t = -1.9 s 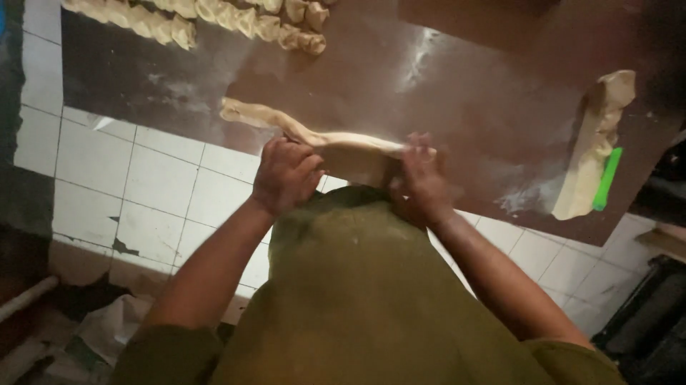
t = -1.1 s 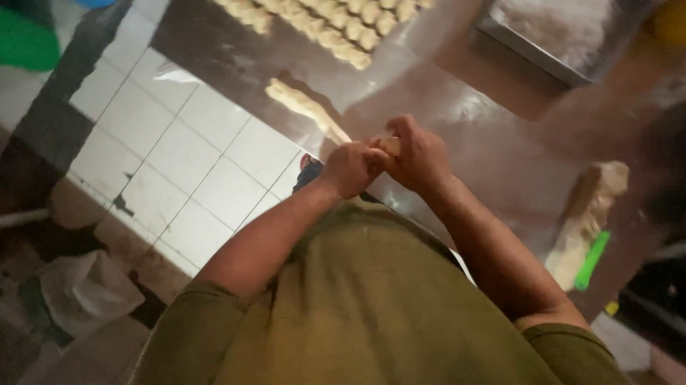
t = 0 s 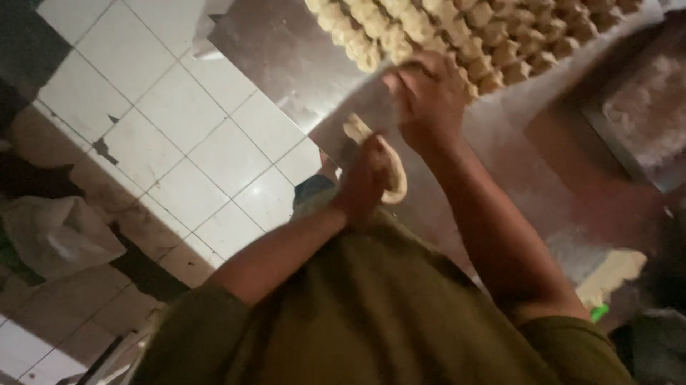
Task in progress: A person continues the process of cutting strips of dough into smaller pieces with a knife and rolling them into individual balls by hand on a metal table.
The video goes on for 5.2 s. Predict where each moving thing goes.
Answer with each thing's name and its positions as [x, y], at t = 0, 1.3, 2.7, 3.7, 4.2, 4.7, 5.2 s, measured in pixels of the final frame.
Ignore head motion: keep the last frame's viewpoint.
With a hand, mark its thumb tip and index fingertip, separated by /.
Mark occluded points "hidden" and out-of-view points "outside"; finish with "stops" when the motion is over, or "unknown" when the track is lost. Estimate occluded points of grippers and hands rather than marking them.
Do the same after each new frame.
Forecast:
rolled dough rope: [386, 160] [385, 150] [374, 143] [364, 134] [382, 147] [365, 133] [384, 151]
small dough piece: hidden hidden hidden hidden [438, 119] [418, 111] [418, 111]
left hand: [385, 165]/[390, 139] [399, 171]/[388, 139] [419, 191]/[414, 137] [403, 175]/[403, 119] [425, 220]/[428, 206] [418, 173]/[422, 116] [423, 195]/[408, 198]
right hand: [389, 85]/[390, 89] [409, 118]/[406, 122] [405, 176]/[409, 174] [398, 169]/[400, 153] [417, 148]/[436, 128] [404, 168]/[408, 146] [426, 148]/[441, 148]

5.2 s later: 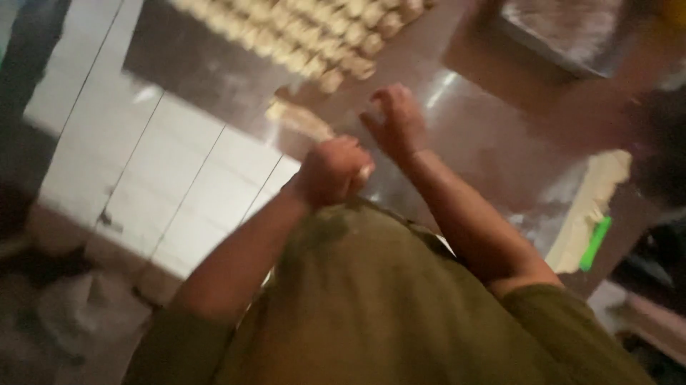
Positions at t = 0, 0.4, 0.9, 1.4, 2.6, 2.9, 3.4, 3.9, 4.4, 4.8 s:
rolled dough rope: [314, 126] [296, 119] [297, 113] [286, 105] [305, 113] [323, 83] [312, 120] [255, 110] [278, 100] [289, 119]
left hand: [364, 158]/[354, 166] [338, 136]/[339, 88] [357, 141]/[351, 130] [306, 106]/[288, 87] [315, 129]/[308, 111] [331, 109]/[322, 105] [286, 114]/[282, 98] [231, 87]/[217, 58] [288, 103]/[299, 114] [275, 112]/[270, 113]
right hand: [360, 115]/[374, 111] [358, 103]/[361, 108] [349, 130]/[353, 111] [276, 89]/[290, 88] [296, 112]/[290, 92] [312, 88]/[316, 60] [230, 76]/[251, 75] [184, 26]/[196, 15] [278, 106]/[277, 91] [231, 66]/[255, 53]

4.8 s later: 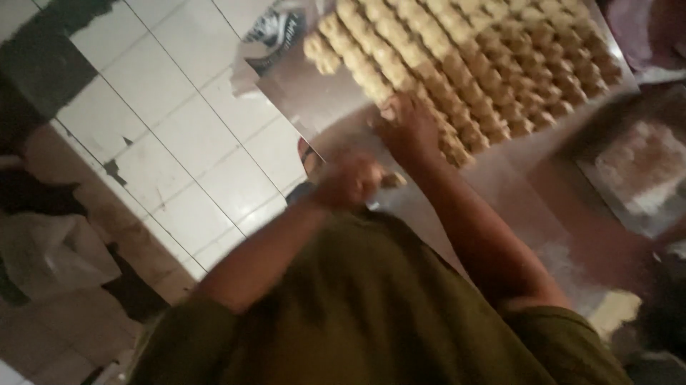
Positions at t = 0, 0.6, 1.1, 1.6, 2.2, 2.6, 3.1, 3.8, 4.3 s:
rolled dough rope: [388, 180] [363, 167] [387, 182] [345, 158] [406, 185] [420, 200] [388, 188] [362, 192] [413, 230]
left hand: [379, 170]/[371, 167] [375, 170]/[360, 115] [396, 197]/[392, 170] [352, 159]/[357, 152] [416, 194]/[405, 169] [433, 212]/[425, 192] [384, 198]/[372, 199] [365, 185]/[366, 156] [405, 221]/[416, 184]
right hand: [363, 123]/[389, 120] [365, 162]/[360, 146] [385, 173]/[394, 169] [352, 126]/[354, 98] [417, 188]/[420, 176] [418, 193]/[426, 176] [395, 141]/[404, 139] [391, 192]/[395, 181] [411, 245]/[420, 211]

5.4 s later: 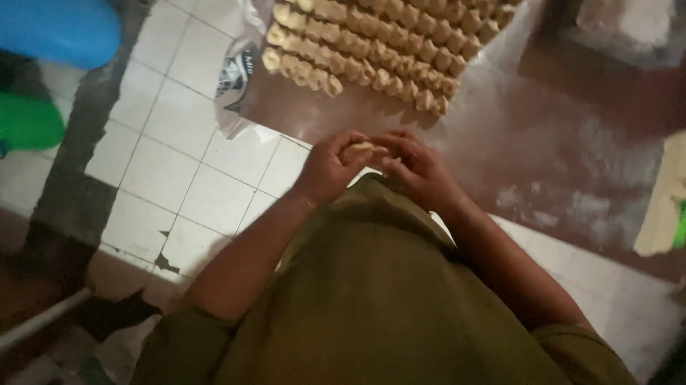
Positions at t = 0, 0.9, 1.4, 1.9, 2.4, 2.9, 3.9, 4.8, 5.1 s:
rolled dough rope: [363, 148] [429, 173] [431, 178] [365, 156] [305, 136] [353, 138] [351, 150] hidden hidden
left hand: [374, 160]/[369, 142] [425, 168]/[431, 167] [441, 187]/[437, 178] [412, 156]/[405, 166] [311, 134]/[315, 145] [340, 157]/[351, 115] [353, 152]/[339, 154] [367, 175]/[369, 171] [441, 254]/[455, 242]
right hand: [382, 157]/[374, 142] [422, 184]/[419, 150] [431, 181]/[432, 156] [400, 144]/[416, 153] [344, 115]/[342, 93] [355, 139]/[350, 116] [376, 128]/[391, 107] [413, 200]/[415, 193] [475, 287]/[478, 281]

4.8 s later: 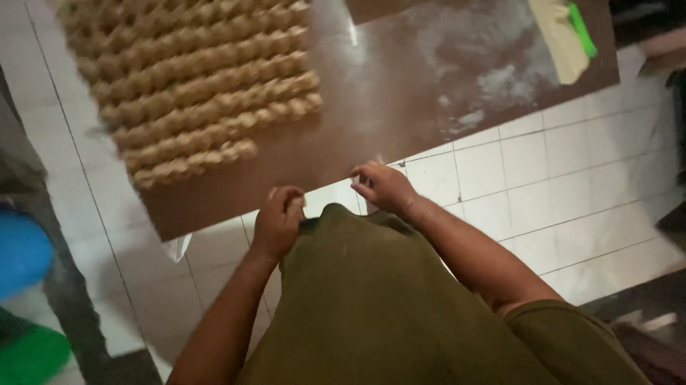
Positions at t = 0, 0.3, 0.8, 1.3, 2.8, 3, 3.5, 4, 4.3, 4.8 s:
green-handled knife: [582, 30] [582, 30] [582, 30] [582, 30] outside outside [550, 15] [581, 52] [592, 103] [599, 30]
flat dough slab: [557, 34] [557, 34] [557, 34] [557, 34] outside outside outside [595, 18] [590, 37] [583, 12]
left hand: [297, 200]/[298, 194] [405, 212]/[409, 194] [537, 133]/[547, 118] outside outside outside [540, 7]/outside [582, 64]/[583, 52] [564, 72]/[564, 62] [578, 18]/outside
right hand: [354, 184]/[352, 177] [457, 210]/[456, 204] [557, 183]/[555, 176] [616, 105]/[611, 101] [571, 1]/outside outside [583, 22]/[563, 4] [599, 59]/[587, 41] [623, 109]/[603, 91] [617, 28]/[607, 18]

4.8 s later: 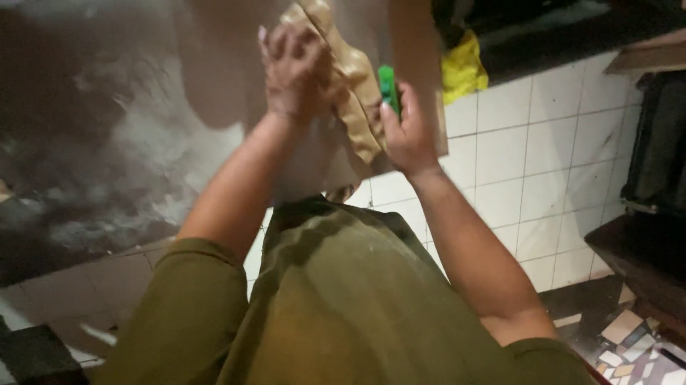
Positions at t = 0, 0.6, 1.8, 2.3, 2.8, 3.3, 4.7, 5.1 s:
green-handled knife: [389, 92] [388, 36] [365, 120] [398, 177] [393, 96] hidden [364, 112] [364, 112]
flat dough slab: [348, 75] [345, 59] [351, 65] stops
narrow dough strip: hidden [313, 59] [325, 81] [334, 95] [328, 92] [301, 143] [207, 146] [172, 109]
left hand: [359, 73]/[322, 45] [327, 63]/[309, 52] [342, 120]/[340, 92] [351, 136]/[338, 131] [309, 54]/[287, 28] [278, 176]/[264, 149] [215, 173]/[192, 130] [160, 137]/[131, 78]
right hand: [385, 104]/[383, 85] [383, 29]/[383, 11] [375, 135]/[362, 107] [409, 199]/[398, 169] [396, 124]/[399, 86] [336, 145]/[341, 100] [213, 163]/[196, 124] [200, 125]/[201, 65]

